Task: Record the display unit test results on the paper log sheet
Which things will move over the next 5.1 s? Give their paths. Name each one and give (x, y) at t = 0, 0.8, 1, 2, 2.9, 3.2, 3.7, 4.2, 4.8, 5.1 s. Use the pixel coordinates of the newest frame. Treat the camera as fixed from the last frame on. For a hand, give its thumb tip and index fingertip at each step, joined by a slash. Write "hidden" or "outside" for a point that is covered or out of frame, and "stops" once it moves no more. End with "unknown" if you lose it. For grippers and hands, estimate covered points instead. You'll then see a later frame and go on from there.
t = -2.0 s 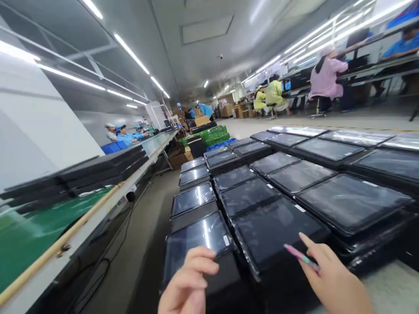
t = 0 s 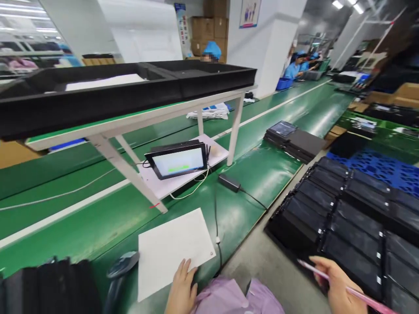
pink pen: (347, 289) (270, 290) (257, 261) (222, 225) stops
left hand: (189, 285)/(195, 269) (173, 273)/(171, 257) (173, 273)/(170, 258) (212, 249)/(210, 235) stops
right hand: (327, 268)/(309, 264) (251, 267)/(248, 263) (240, 248)/(237, 247) (213, 221)/(212, 225) stops

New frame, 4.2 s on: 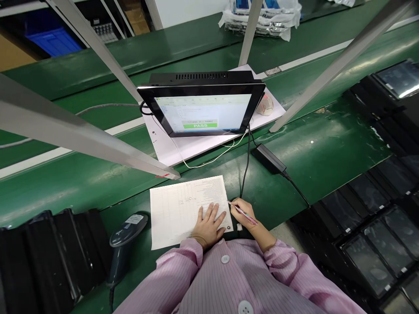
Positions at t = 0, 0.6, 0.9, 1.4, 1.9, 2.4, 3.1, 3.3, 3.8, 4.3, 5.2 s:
pink pen: (244, 213) (243, 213) (243, 212) (242, 212) (242, 212) (258, 214) (274, 223) (273, 223) (264, 227) (209, 216) (209, 216)
white paper log sheet: (189, 211) (189, 211) (189, 211) (189, 211) (189, 211) (189, 211) (189, 210) (198, 207) stops
left hand: (226, 229)/(225, 213) (225, 229)/(225, 213) (225, 229)/(225, 212) (225, 228)/(224, 212) (225, 228)/(224, 212) (224, 228)/(223, 212) (170, 222)/(165, 210) (181, 218)/(176, 208) (172, 213)/(166, 202) (172, 214)/(168, 203) (174, 216)/(170, 204)
right hand: (233, 206)/(231, 209) (234, 205)/(231, 208) (234, 205)/(231, 207) (233, 204)/(231, 207) (233, 204)/(230, 207) (245, 206)/(243, 208) (262, 212)/(258, 210) (261, 211)/(258, 210) (251, 215)/(246, 213) (200, 208)/(195, 202) (204, 209)/(199, 204)

